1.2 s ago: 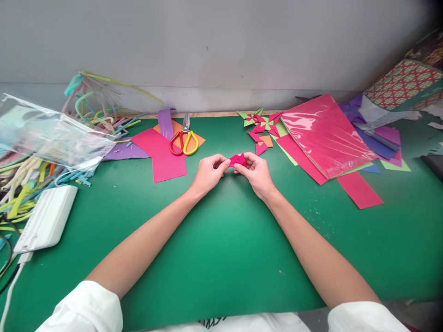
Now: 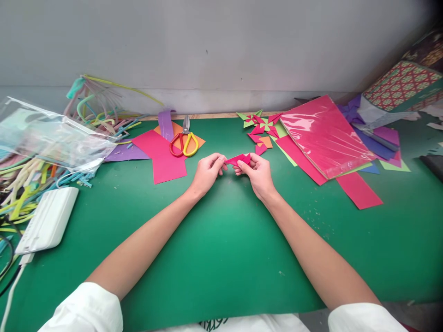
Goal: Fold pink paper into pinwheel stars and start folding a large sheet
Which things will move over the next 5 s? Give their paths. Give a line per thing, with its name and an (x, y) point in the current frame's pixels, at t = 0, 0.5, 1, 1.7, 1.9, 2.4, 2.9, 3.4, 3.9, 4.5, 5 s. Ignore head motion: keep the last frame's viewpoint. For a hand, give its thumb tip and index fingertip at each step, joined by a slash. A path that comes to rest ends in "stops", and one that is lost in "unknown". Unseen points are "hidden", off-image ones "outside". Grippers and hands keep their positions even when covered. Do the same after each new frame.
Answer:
left hand: (225, 157)/(227, 165) (224, 157)/(223, 163) (229, 162)/(228, 161) (226, 163)/(231, 162) (222, 157)/(225, 158) (227, 161)/(226, 168) (232, 163)/(230, 167) (231, 163)/(229, 168) (232, 162)/(228, 170) (224, 154)/(226, 165) (231, 163)/(229, 167)

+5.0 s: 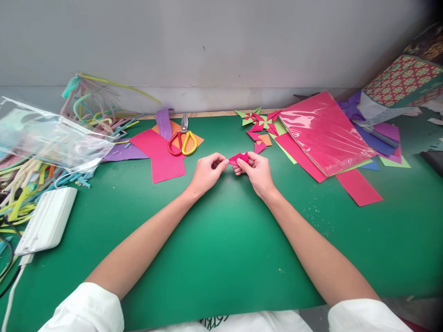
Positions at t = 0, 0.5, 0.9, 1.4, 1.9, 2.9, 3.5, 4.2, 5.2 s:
right hand: (236, 159)/(237, 161) (231, 163)/(234, 166) (231, 163)/(234, 164) (234, 160)/(236, 162) (232, 162)/(234, 164) (229, 166)/(231, 166) stops

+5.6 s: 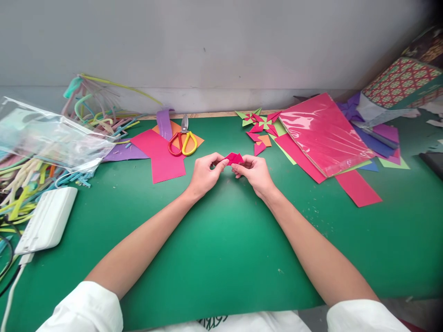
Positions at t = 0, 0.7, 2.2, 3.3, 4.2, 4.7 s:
small folded pink paper piece: (235, 159) (235, 159) (243, 157) stops
left hand: (229, 160)/(227, 166) (228, 160)/(227, 167) (221, 152)/(218, 161) (228, 166)/(231, 165) (229, 166)/(231, 166) (223, 160)/(227, 160)
right hand: (231, 166)/(234, 166) (231, 165)/(232, 165) (241, 157)/(242, 160) (242, 158)/(244, 161) (243, 159)/(245, 162) (241, 158)/(243, 158)

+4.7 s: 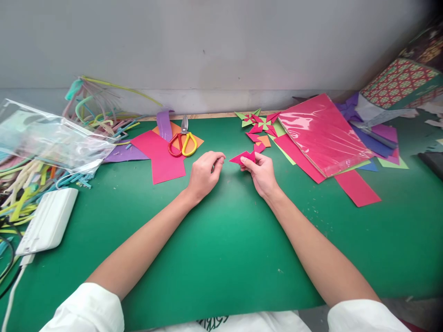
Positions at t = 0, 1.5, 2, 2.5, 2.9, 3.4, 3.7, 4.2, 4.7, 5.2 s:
left hand: (223, 160)/(226, 161) (233, 166)/(230, 168) (231, 164)/(228, 166) (229, 163)/(226, 165) (228, 162)/(225, 164) (230, 162)/(230, 162) (230, 164)/(229, 167) stops
right hand: (241, 158)/(242, 159) (234, 162)/(238, 168) (237, 160)/(239, 165) (237, 160)/(239, 164) (237, 159)/(239, 162) (236, 162)/(241, 167) (236, 161)/(242, 167) (233, 163)/(240, 170) (232, 165)/(232, 164) (230, 167)/(233, 165)

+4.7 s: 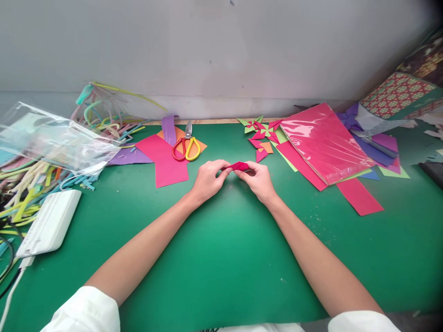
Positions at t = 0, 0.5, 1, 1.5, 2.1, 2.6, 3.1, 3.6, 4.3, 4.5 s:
right hand: (235, 171)/(235, 169) (234, 173)/(235, 170) (234, 174)/(244, 165) (235, 173)/(243, 163) (236, 171)/(245, 162) (236, 172)/(241, 162) (238, 168)/(243, 163) (238, 169)/(241, 168) (234, 172)/(238, 171) (237, 170)/(242, 164)

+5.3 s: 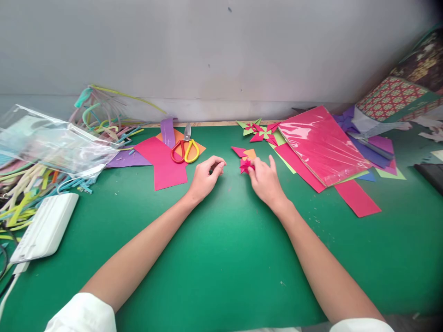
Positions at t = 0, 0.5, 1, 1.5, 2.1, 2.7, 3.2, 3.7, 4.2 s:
small folded pink paper piece: (245, 168) (257, 164) (247, 169) (240, 176) (240, 172) (242, 170) (238, 172) (236, 174) (245, 167)
pink and orange paper pinwheel star: (245, 156) (232, 172) (231, 175) (228, 175) (234, 157) (234, 159) (230, 162) (228, 162) (220, 159)
left hand: (224, 164)/(225, 167) (235, 178)/(237, 161) (235, 180)/(236, 161) (229, 173)/(233, 160) (226, 166)/(225, 157) (227, 165)/(220, 161) (227, 164)/(225, 175) (233, 170)/(230, 176) (226, 163)/(226, 172)
right hand: (249, 168)/(247, 169) (260, 159)/(262, 164) (248, 163)/(253, 169) (239, 170)/(243, 174) (242, 167)/(244, 169) (245, 165)/(245, 167) (241, 168)/(242, 170) (238, 170)/(239, 172) (248, 163)/(252, 155)

